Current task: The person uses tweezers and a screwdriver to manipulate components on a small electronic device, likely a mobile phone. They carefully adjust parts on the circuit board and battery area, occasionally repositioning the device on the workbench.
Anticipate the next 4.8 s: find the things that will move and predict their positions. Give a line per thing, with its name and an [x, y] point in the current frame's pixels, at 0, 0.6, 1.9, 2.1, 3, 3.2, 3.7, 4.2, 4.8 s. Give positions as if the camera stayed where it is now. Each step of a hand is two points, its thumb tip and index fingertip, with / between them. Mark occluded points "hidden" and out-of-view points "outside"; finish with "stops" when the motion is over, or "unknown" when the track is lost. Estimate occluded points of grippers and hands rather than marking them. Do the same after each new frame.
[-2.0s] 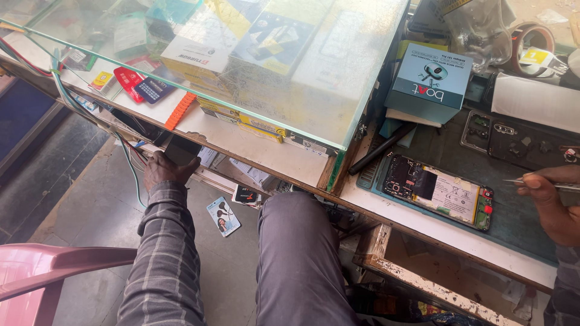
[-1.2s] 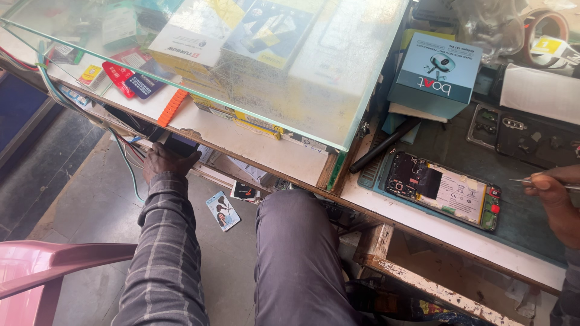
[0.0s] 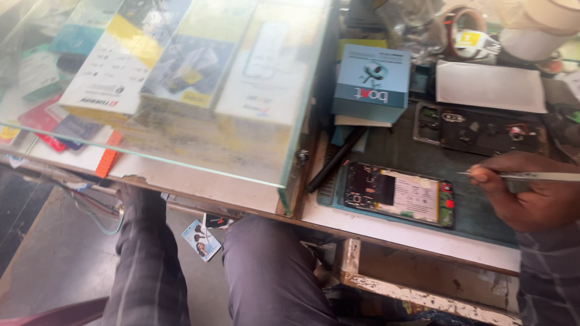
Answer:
metal tweezers: [530, 176] outside [564, 122] [527, 113] [543, 121] [513, 130] [513, 125] [521, 136] [490, 165]
opened phone with exposed battery: [400, 195] [400, 195] [400, 195] [400, 195] [400, 195] [400, 195] [400, 195] [400, 195] [415, 192]
black smartphone with glossy screen: [160, 188] [194, 195] [194, 195] [194, 195] hidden hidden hidden hidden hidden
left hand: [162, 176]/[148, 171] [341, 290]/[331, 270] [440, 223]/[449, 154] [426, 217]/[440, 150] [443, 217]/[451, 155] [438, 214]/[451, 157] [433, 213]/[451, 157] [460, 218]/[457, 157] [463, 217]/[460, 168]
right hand: [472, 177]/[473, 170] outside/[565, 138] [551, 123]/[520, 130] [525, 121]/[502, 137] [523, 118]/[521, 105] [502, 130]/[494, 109] [496, 130]/[503, 117] [492, 149]/[491, 142] [473, 181]/[465, 172]

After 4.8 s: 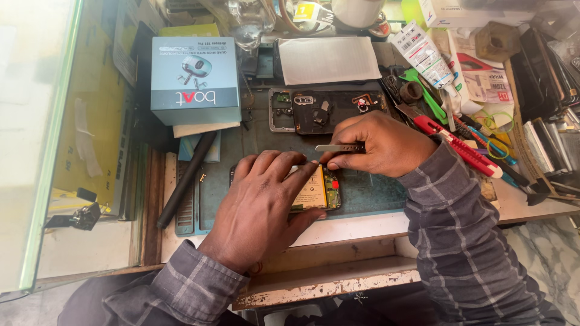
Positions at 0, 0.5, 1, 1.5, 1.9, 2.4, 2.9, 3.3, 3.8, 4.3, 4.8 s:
metal tweezers: [344, 148] [350, 142] [338, 142] [337, 144] [350, 100] [336, 109] [334, 110] [344, 105] [343, 168] [337, 183] [335, 184]
opened phone with exposed battery: [288, 188] [289, 182] [292, 177] [293, 176] [290, 178] [286, 183] [283, 187] [272, 180] [258, 177] [253, 179] [254, 179]
small black speaker module: [322, 114] [322, 114] [322, 114] [322, 114] [322, 114] [322, 114] [321, 134] [320, 150] [319, 171] hidden hidden
left hand: [323, 215]/[312, 162] [318, 212]/[319, 166] [317, 209]/[321, 165] [319, 209]/[323, 163] [318, 210]/[326, 162] [321, 212]/[326, 162] [319, 211]/[322, 166] [313, 198]/[312, 151] [308, 193]/[300, 144] stops
right hand: [332, 168]/[326, 159] [337, 160]/[334, 153] [330, 162]/[333, 154] [331, 165]/[340, 155] [332, 111]/[341, 94] [324, 121]/[330, 106] [316, 126]/[326, 105] [321, 126]/[332, 97] [328, 193]/[315, 164] stops

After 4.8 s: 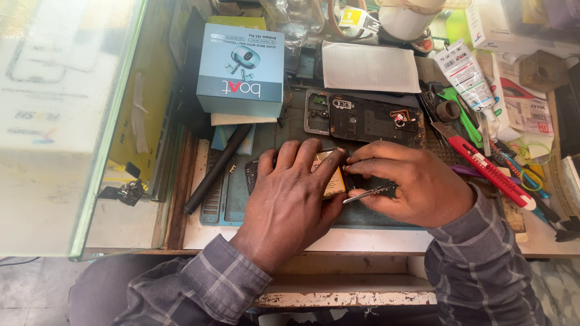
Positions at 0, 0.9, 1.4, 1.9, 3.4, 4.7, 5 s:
metal tweezers: [370, 192] hidden hidden hidden [367, 197] [357, 192] [356, 190]
opened phone with exposed battery: [302, 177] [298, 159] hidden hidden [300, 176] stops
left hand: [340, 198]/[337, 149] [337, 192]/[335, 177] unknown

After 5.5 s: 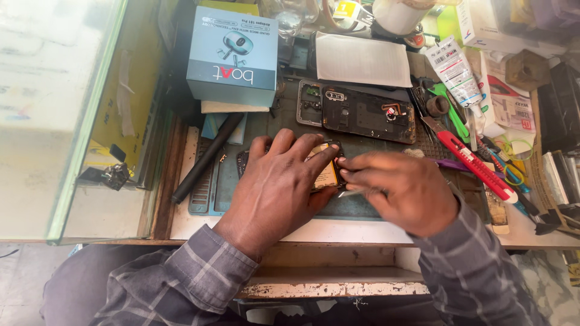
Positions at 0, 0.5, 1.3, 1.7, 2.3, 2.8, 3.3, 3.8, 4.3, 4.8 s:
metal tweezers: [361, 190] [352, 172] [364, 169] [368, 155] [371, 157] [370, 148] [371, 146] [372, 144] [362, 154] [386, 137]
small black speaker module: hidden hidden [341, 165] [341, 165] [345, 170] [344, 168] [344, 166] [345, 165] [345, 170] [350, 156]
left hand: [333, 192]/[334, 147] [332, 192]/[334, 144] [333, 191]/[328, 136] [331, 193]/[334, 147] [332, 197]/[343, 167] [330, 195]/[340, 162] [323, 196]/[339, 161] [326, 199]/[345, 163] [324, 198]/[343, 161] [321, 196]/[347, 163]
right hand: [359, 190]/[346, 177] [350, 182]/[350, 168] [352, 170]/[343, 153] [349, 160]/[342, 150] [351, 155]/[346, 144] [350, 154]/[347, 149] [351, 152]/[346, 147] [351, 155]/[346, 148] [349, 157]/[350, 146] [360, 149]/[359, 143]

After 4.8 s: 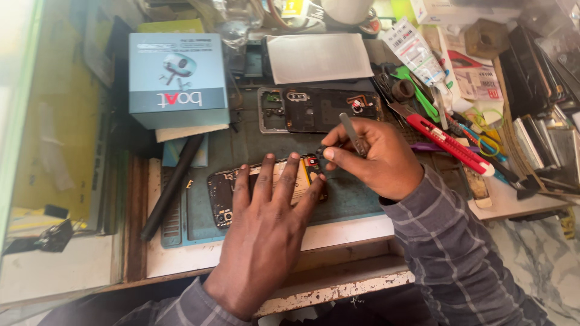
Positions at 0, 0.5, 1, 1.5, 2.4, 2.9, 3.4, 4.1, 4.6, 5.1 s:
metal tweezers: [354, 137] [345, 140] [335, 145] [328, 153] [314, 143] [325, 145] [352, 165] [427, 202] [410, 209] [409, 214]
opened phone with exposed battery: [267, 189] [270, 189] [269, 190] [269, 190] [268, 192] [271, 194] [273, 194] [358, 186] [349, 201] [333, 195]
small black speaker module: [323, 161] [318, 171] [318, 175] [320, 178] [319, 181] [323, 185] [325, 186] hidden hidden hidden
left hand: [297, 209]/[318, 172] [298, 209]/[318, 173] [300, 209]/[316, 171] [301, 210]/[315, 170] [302, 211]/[316, 173] [314, 209]/[302, 145] [322, 221]/[314, 147] [370, 186]/[362, 174] [356, 204]/[347, 190] [334, 194]/[341, 183]
right hand: [331, 153]/[329, 147] [325, 158]/[320, 154] [321, 160]/[317, 154] [324, 162]/[320, 154] [317, 162]/[319, 150] [326, 165]/[330, 152] [328, 182]/[328, 177] [375, 206]/[385, 176] [354, 215]/[372, 207] [348, 213]/[364, 189]

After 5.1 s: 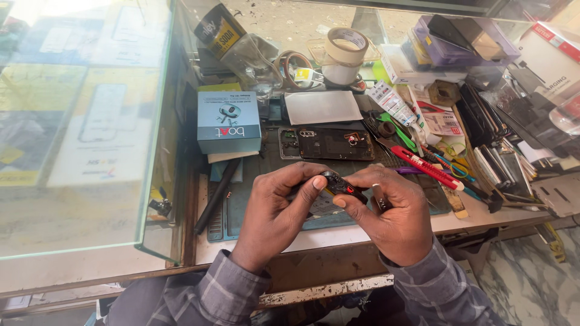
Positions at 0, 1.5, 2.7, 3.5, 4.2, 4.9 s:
metal tweezers: [381, 198] [382, 208] [408, 199] [423, 188] [420, 183] [393, 177]
opened phone with exposed battery: [326, 186] [323, 188] [323, 199] [332, 201] [335, 207] [319, 211]
small black speaker module: hidden hidden [367, 194] [378, 200] [376, 208] [350, 212]
left hand: [325, 179]/[331, 175] [324, 182]/[323, 174] [362, 205]/[357, 179] [375, 208]/[350, 189] [366, 212]/[345, 192] [336, 204]/[330, 193]
right hand: [339, 202]/[349, 184] [339, 204]/[351, 201] [376, 192]/[370, 171] [384, 185]/[385, 178] [382, 187]/[375, 182] [351, 189]/[347, 187]

